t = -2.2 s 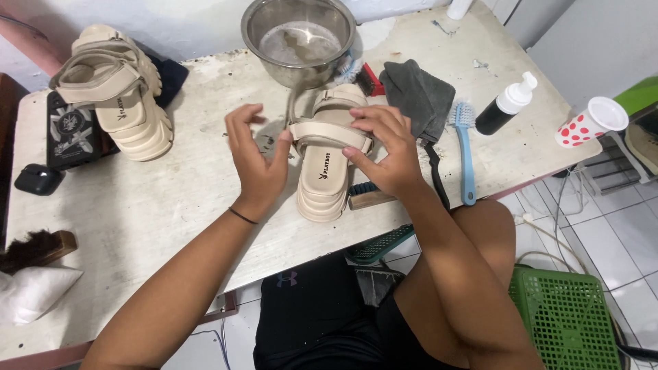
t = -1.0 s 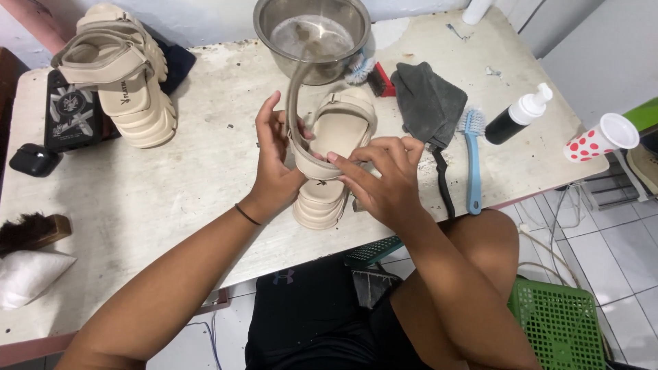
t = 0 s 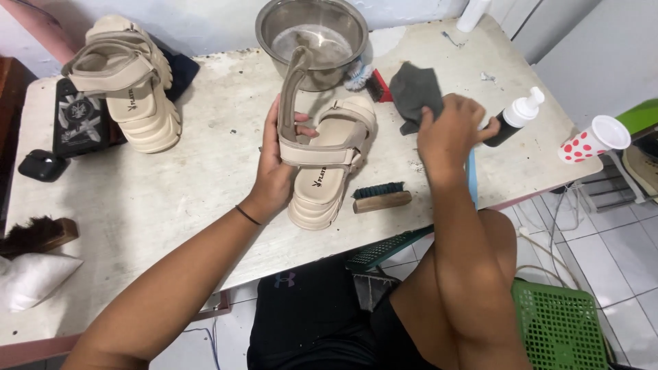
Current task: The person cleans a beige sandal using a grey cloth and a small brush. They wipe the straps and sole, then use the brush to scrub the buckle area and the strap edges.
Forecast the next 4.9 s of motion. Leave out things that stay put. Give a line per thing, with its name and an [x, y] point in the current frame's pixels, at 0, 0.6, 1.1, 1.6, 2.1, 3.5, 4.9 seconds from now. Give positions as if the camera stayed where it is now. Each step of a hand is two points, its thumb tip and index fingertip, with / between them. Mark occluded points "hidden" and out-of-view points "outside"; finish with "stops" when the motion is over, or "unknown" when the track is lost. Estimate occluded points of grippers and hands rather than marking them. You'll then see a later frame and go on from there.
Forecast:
beige platform sandal: [329, 159] [320, 171] [319, 168] [317, 168] [316, 169] [315, 168] [311, 163]
grey cloth: [415, 92] [345, 111] [349, 115] [346, 115] [346, 122] [321, 116] [361, 98]
left hand: [304, 149]/[278, 97] [311, 155]/[281, 93] [329, 167]/[285, 90] [321, 171]/[301, 105] [276, 164]/[309, 99] [305, 152]/[300, 94] [300, 163]/[300, 96]
right hand: [428, 111]/[442, 107] [315, 148]/[298, 144] [302, 133]/[296, 119] [301, 121]/[304, 114] [300, 143]/[296, 133] [307, 117]/[316, 114] [376, 74]/[397, 74]

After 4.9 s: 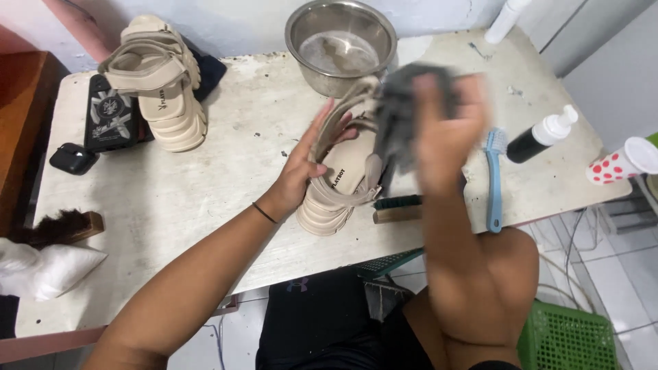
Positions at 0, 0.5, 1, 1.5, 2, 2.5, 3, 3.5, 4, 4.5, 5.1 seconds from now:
beige platform sandal: [339, 170] [347, 170] [345, 169] [340, 171] [332, 174] [330, 173] [342, 170] [345, 169] [348, 170] [352, 169] [354, 168]
grey cloth: [409, 111] [453, 126] stops
left hand: [329, 169]/[332, 102] [295, 129]/[334, 118] [289, 125]/[334, 108] [289, 124]/[334, 107] [287, 127]/[335, 108] [289, 128]/[335, 110] [296, 123]/[339, 113] [297, 122]/[340, 113] [297, 123]/[339, 114] [303, 126]/[339, 115] [319, 130]/[344, 120]
right hand: [412, 83]/[434, 84] [475, 105]/[481, 108] [396, 139]/[390, 137] [363, 165]/[366, 152] [337, 187]/[329, 175] [339, 187]/[337, 191] [380, 152]/[376, 147] [396, 160]/[399, 155] [388, 161]/[398, 157] [378, 184]/[379, 169] [367, 193]/[367, 173]

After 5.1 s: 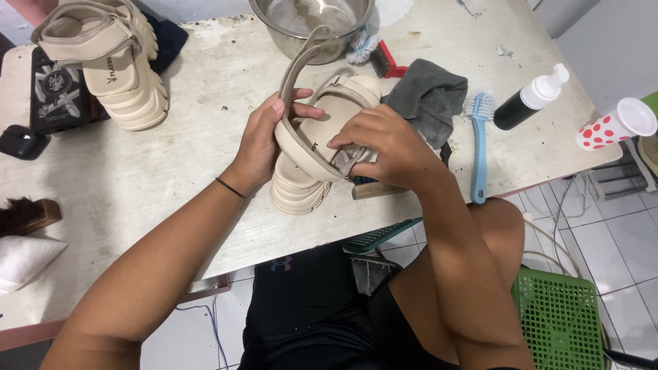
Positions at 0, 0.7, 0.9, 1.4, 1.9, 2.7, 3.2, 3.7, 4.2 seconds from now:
beige platform sandal: [321, 142] [319, 146] [317, 145] [323, 146] [321, 145] [320, 145] [322, 145] [320, 145] [346, 137]
phone in black patterned case: [58, 90] [58, 90] [58, 90] [51, 68] outside outside [39, 66] [48, 91] [48, 91]
left hand: [279, 101]/[309, 89] [141, 42]/[102, 34] [3, 53]/[0, 38] [87, 72]/[30, 68] [22, 41]/outside outside [74, 74]/[55, 82] outside [322, 156]/[321, 112]
right hand: [337, 169]/[334, 147] [350, 154]/[345, 141] [352, 151]/[346, 141] [351, 155]/[349, 142] [352, 153]/[349, 140] [352, 153]/[349, 141] [356, 151]/[349, 141] [354, 124]/[352, 125] [399, 92]/[398, 82]

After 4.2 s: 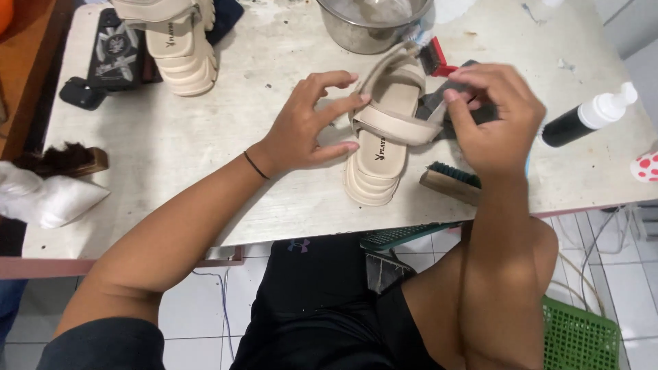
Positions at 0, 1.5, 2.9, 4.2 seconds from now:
beige platform sandal: [387, 128] [381, 105] [328, 81] [334, 88]
left hand: [359, 144]/[366, 99] [346, 81]/[336, 57] [303, 122]/[320, 70] [318, 122]/[326, 66]
right hand: [450, 89]/[450, 79] [465, 95]/[473, 87] [372, 139]/[404, 85] [394, 127]/[409, 104]

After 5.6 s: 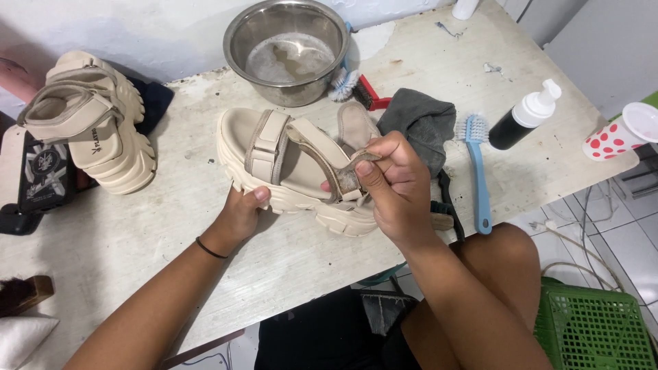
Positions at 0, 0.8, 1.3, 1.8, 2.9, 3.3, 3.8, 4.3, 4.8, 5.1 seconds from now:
beige platform sandal: [298, 170] [299, 171] [297, 169] [300, 176] [313, 215] [312, 212] [301, 206] [299, 200] [294, 190] [288, 183]
wooden brush with dark green bristles: [441, 217] [441, 217] [441, 217] [441, 217] [441, 217] [441, 217] [441, 217] [441, 217] [404, 192] [403, 195]
left hand: [265, 188]/[273, 153] [267, 196]/[271, 163] [219, 176]/[236, 115] [249, 183]/[233, 128] [178, 189]/[258, 165] [269, 180]/[268, 206] [274, 209]/[269, 208] [302, 160]/[310, 162] [276, 150]/[273, 144] [276, 162]/[299, 161]
right hand: [354, 159]/[354, 163] [331, 203]/[344, 177] [338, 181]/[351, 168] [336, 200]/[334, 158] [306, 205]/[307, 207] [293, 218]/[306, 180] [324, 185]/[312, 141] [486, 191]/[488, 178] [406, 183]/[413, 160] [480, 158]/[495, 145]

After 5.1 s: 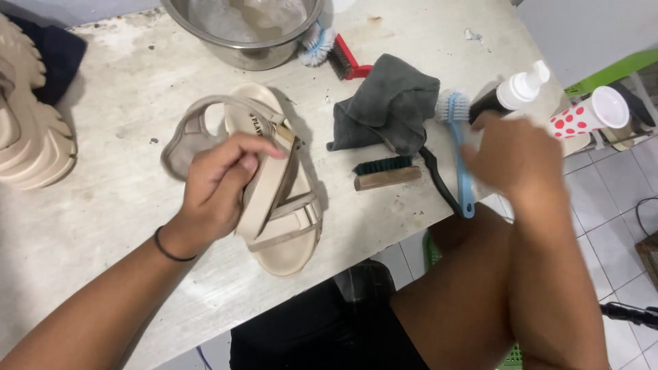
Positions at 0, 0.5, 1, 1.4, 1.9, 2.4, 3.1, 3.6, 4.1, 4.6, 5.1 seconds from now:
beige platform sandal: [267, 181] [272, 180] [262, 177] [264, 183] [254, 191] [241, 193] [270, 187] [268, 185] [267, 184] [275, 187] [276, 189]
small black brush: [439, 181] [439, 181] [439, 181] [468, 150] [319, 17] outside [368, 32] [376, 66] [408, 109] [391, 89] [388, 114]
left hand: [251, 155]/[280, 154] [286, 169]/[274, 150] [264, 159]/[246, 151] [271, 162]/[264, 137] [260, 161]/[253, 139] [245, 166]/[242, 140] [280, 167]/[276, 156] [275, 164]/[271, 159] [276, 163]/[276, 161] [279, 167]/[275, 161] [279, 168]/[273, 163]
right hand: [465, 144]/[477, 129] [489, 119]/[540, 90] [430, 162]/[448, 162] [462, 158]/[471, 152] [332, 26]/outside outside [368, 34]/[369, 22] [382, 69]/[382, 66] [390, 104]/[392, 100] [399, 95]/[397, 84] [390, 122]/[402, 117]

